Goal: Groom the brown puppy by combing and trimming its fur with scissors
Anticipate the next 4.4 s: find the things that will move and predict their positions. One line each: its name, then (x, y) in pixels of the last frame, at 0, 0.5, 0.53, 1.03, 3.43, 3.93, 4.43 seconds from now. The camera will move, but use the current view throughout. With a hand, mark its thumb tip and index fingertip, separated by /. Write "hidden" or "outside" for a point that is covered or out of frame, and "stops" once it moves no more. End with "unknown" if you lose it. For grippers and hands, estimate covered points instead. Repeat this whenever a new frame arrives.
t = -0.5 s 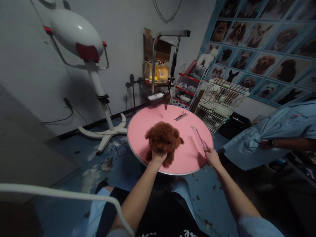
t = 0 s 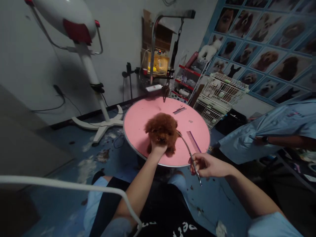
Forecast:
curved metal grooming scissors: (191, 157) (179, 154) (179, 154) (177, 149) (188, 149) (189, 147) (189, 144)
right hand: (196, 176)/(192, 166) (187, 170)/(181, 165) (186, 170)/(180, 164) (185, 164)/(179, 160) (200, 162)/(188, 157) (204, 161)/(189, 154) (206, 158)/(191, 152)

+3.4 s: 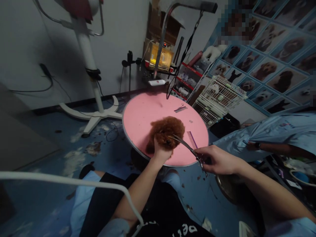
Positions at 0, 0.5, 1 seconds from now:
left hand: (168, 134)/(171, 136) (159, 131)/(168, 127) (160, 129)/(168, 126)
right hand: (204, 165)/(191, 159) (209, 163)/(194, 155) (211, 161)/(196, 154)

